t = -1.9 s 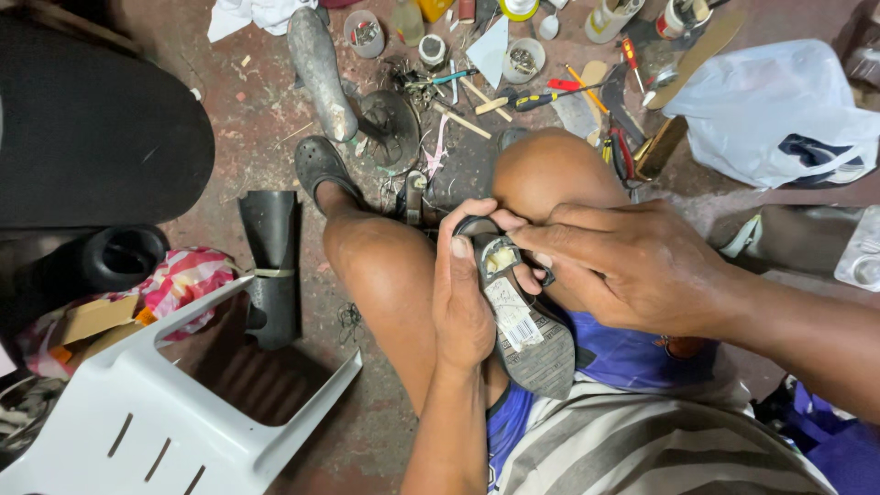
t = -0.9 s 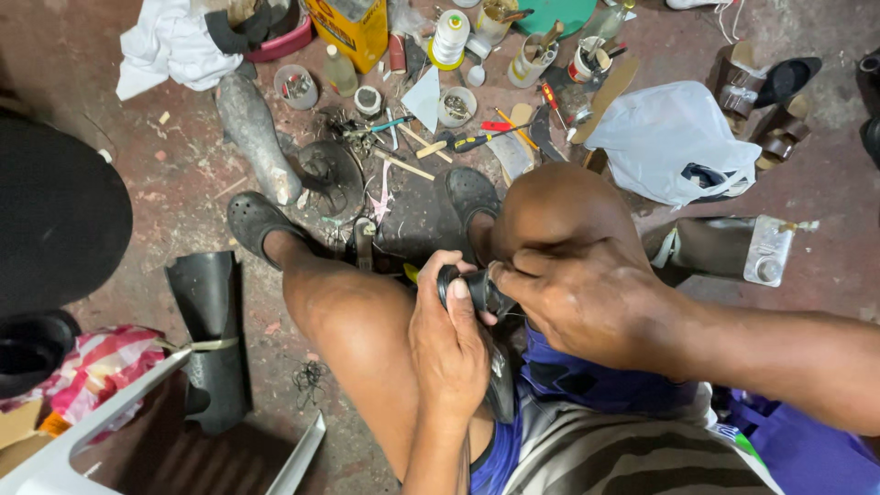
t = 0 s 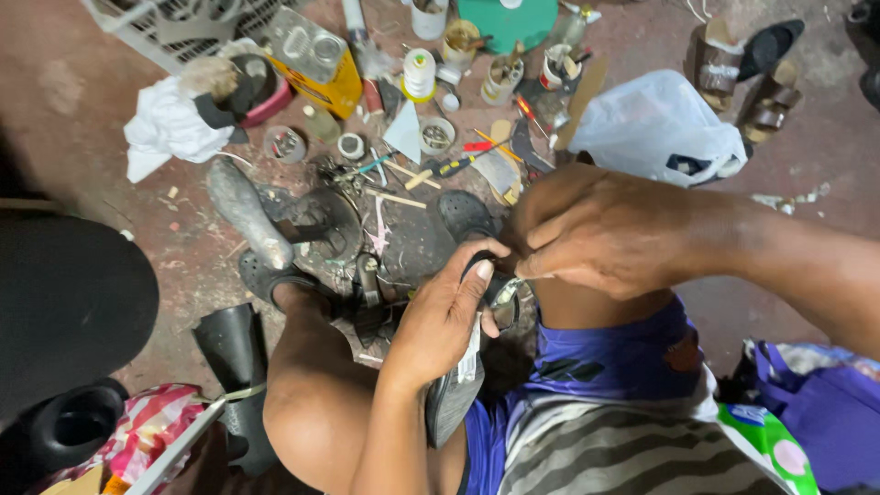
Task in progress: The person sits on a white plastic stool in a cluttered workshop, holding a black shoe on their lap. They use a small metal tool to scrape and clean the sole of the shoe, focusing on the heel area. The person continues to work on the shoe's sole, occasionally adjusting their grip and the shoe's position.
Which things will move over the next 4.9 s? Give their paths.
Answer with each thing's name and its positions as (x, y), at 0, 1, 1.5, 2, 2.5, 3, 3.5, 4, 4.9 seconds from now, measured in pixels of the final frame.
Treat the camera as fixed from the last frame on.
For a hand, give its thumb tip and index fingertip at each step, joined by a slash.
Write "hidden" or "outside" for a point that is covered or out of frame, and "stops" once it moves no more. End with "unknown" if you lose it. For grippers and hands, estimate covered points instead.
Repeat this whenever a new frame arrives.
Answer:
black heeled shoe: (470, 351) (486, 329) (483, 317) (469, 280) (477, 269) (464, 322) (467, 321) (466, 306) (455, 262)
wooden-handled metal awl: hidden (515, 263) (514, 272) (508, 267) (503, 263) (498, 258) (496, 263) (501, 261) hidden
left hand: (485, 265)/(503, 253) (455, 244)/(484, 225) (456, 252)/(465, 231) (458, 255)/(449, 227) (470, 253)/(461, 226) (427, 241)/(457, 222) (432, 244)/(460, 221) (443, 247)/(453, 223) (441, 235)/(434, 210)
right hand: (561, 281)/(521, 275) (543, 277)/(506, 253) (534, 282)/(511, 264) (510, 278)/(503, 267) (518, 268)/(512, 257) (531, 272)/(483, 240) (507, 275)/(480, 249) (510, 270)/(491, 254) (495, 255)/(490, 247)

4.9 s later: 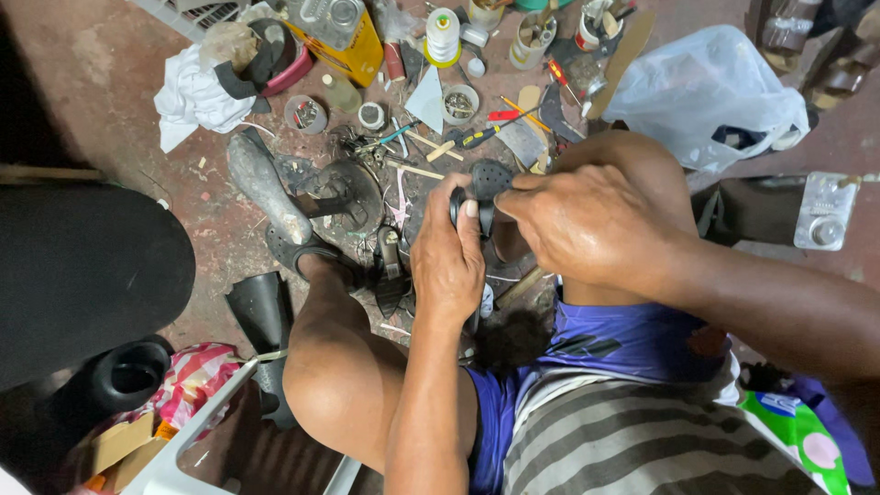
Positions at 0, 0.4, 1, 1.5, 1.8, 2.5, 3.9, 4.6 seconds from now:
black heeled shoe: (483, 231) (481, 224) (484, 223) (486, 224) (489, 226) (463, 286) (488, 234) (385, 229)
wooden-handled metal awl: hidden hidden (515, 209) (519, 210) (526, 212) (550, 230) hidden (626, 221)
left hand: (467, 202)/(461, 175) (468, 197)/(455, 166) (472, 196)/(463, 166) (474, 197)/(465, 167) (474, 200)/(464, 168) (425, 203)/(469, 182) (478, 205)/(469, 174) (362, 186)/(350, 163)
right hand: (525, 224)/(520, 215) (526, 215)/(516, 207) (529, 213)/(508, 203) (536, 214)/(511, 204) (547, 220)/(509, 203) (554, 244)/(503, 210) (532, 222)/(513, 203) (601, 233)/(575, 204)

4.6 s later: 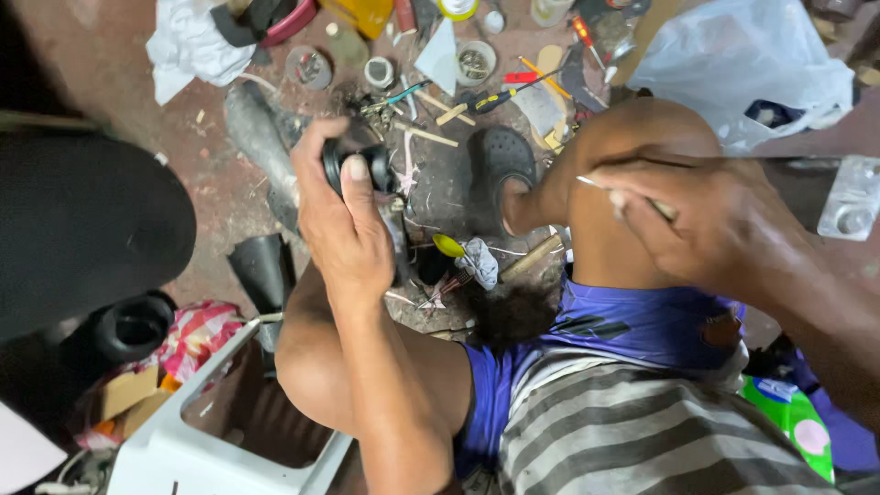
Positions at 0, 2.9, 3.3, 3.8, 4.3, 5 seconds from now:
black heeled shoe: (388, 209) hidden (450, 288) (451, 288) (462, 238) (431, 287)
wooden-handled metal awl: (643, 201) hidden (560, 243) (504, 253) (524, 247) (552, 237)
left hand: (362, 164)/(350, 139) (339, 211)/(337, 173) (401, 220)/(442, 185) (420, 221)/(450, 189) (454, 207)/(445, 178) (379, 214)/(412, 184)
right hand: (616, 213)/(588, 183) (450, 159)/(431, 142) (537, 256)/(506, 224) (508, 267)/(478, 239) (506, 235)/(491, 213) (531, 250)/(508, 214)

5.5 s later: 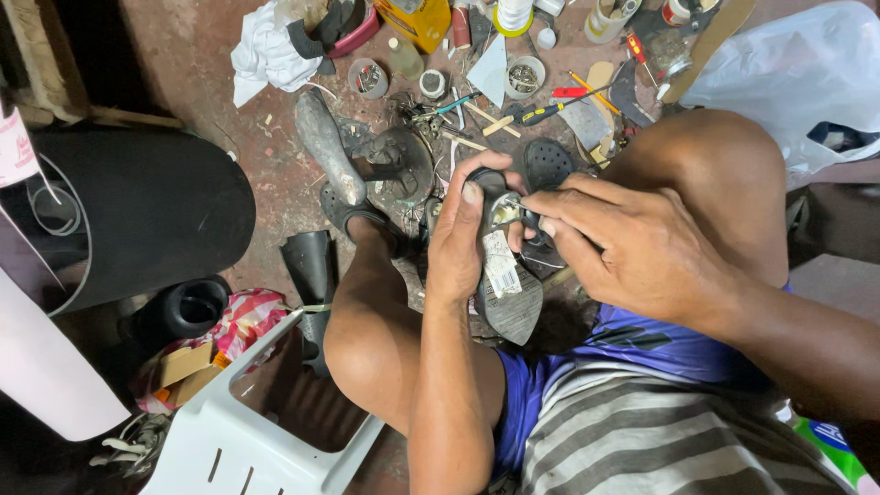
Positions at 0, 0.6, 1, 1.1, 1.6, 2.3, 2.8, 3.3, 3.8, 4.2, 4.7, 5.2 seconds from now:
black heeled shoe: (502, 261) (519, 212) (453, 230) (467, 257) (505, 255) (494, 202) (503, 197) (496, 198) (498, 189) (496, 188) (487, 249) (520, 266)
wooden-handled metal awl: (553, 220) (587, 210) (608, 203) (597, 223) hidden hidden (545, 208) (557, 219) (563, 216) (563, 216) (567, 209) (579, 218)
left hand: (469, 185)/(502, 161) (513, 183)/(504, 152) (423, 169)/(435, 141) (425, 179)/(453, 153) (476, 183)/(502, 159) (490, 186)/(477, 158) (507, 187)/(486, 156) (505, 184)/(484, 152) (512, 183)/(487, 148) (512, 180)/(485, 147) (422, 174)/(454, 148) (471, 179)/(520, 155)
right hand: (555, 225)/(532, 202) (567, 222)/(547, 188) (603, 219)/(569, 184) (581, 225)/(550, 190) (552, 231)/(527, 198) (540, 222)/(515, 188) (540, 212)/(515, 185) (542, 204)/(508, 176) (541, 195)/(514, 178) (542, 192)/(516, 176) (567, 212)/(545, 197) (583, 219)/(566, 192)

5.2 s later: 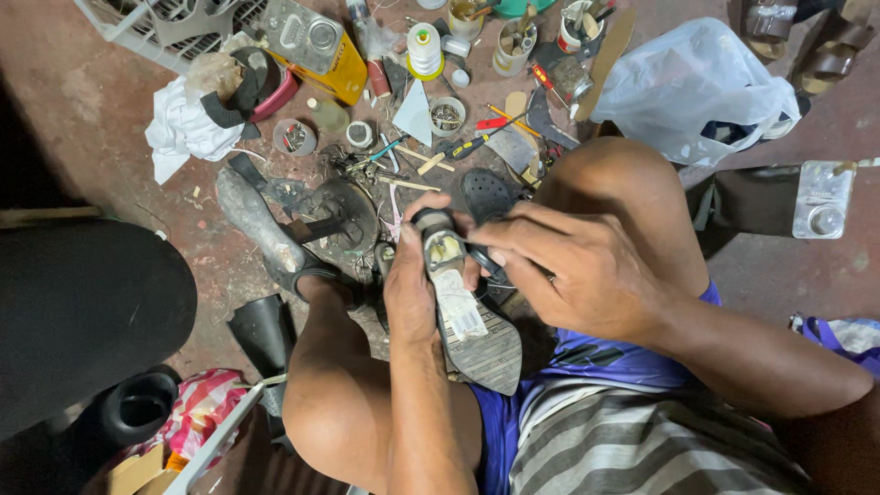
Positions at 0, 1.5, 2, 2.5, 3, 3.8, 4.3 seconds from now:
black heeled shoe: (459, 302) (503, 301) (522, 292) (515, 293) (517, 291) (494, 247) (492, 230)
wooden-handled metal awl: (498, 252) (526, 274) (548, 268) (542, 267) (545, 264) hidden hidden
left hand: (398, 228)/(441, 199) (461, 212)/(505, 193) (485, 205)/(528, 184) (489, 209)/(530, 189) (487, 207)/(525, 186) (475, 208)/(469, 187) (487, 209)/(471, 186)
right hand: (502, 252)/(481, 230) (540, 290)/(509, 259) (564, 290)/(530, 244) (563, 278)/(530, 256) (566, 277)/(527, 241) (533, 263)/(508, 229) (528, 255)/(511, 240)

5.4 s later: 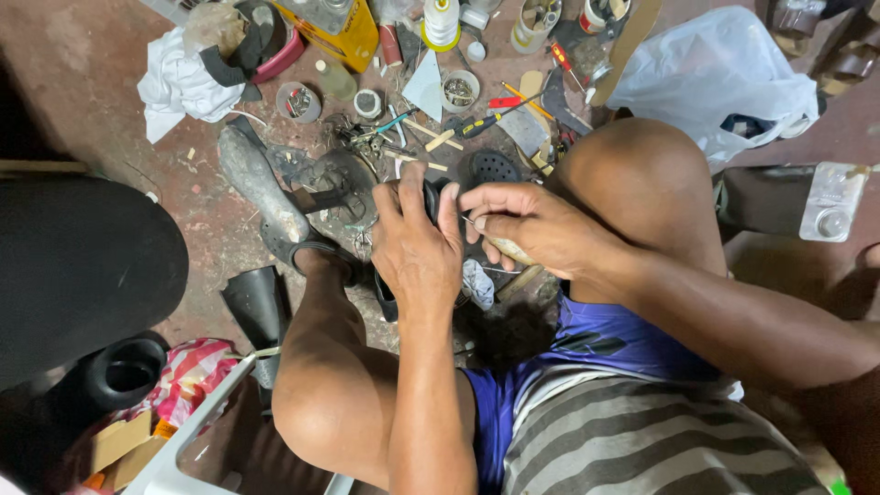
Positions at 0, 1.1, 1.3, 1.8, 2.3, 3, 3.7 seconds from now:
black heeled shoe: (430, 213) (460, 267) (440, 275) (424, 279) (413, 276) (413, 290) (417, 290)
wooden-handled metal awl: (503, 245) (493, 243) (472, 257) (424, 267) (411, 254) (403, 275) (424, 272)
left hand: (453, 191)/(417, 163) (390, 199)/(425, 168) (368, 213)/(406, 180) (348, 226)/(376, 188) (333, 226)/(361, 187) (328, 239)/(366, 193) (341, 236)/(378, 194)
right hand: (477, 227)/(455, 219) (480, 244)/(452, 224) (450, 251)/(424, 227) (402, 272)/(383, 250) (398, 267)/(389, 245) (416, 285)/(385, 269) (440, 278)/(407, 261)

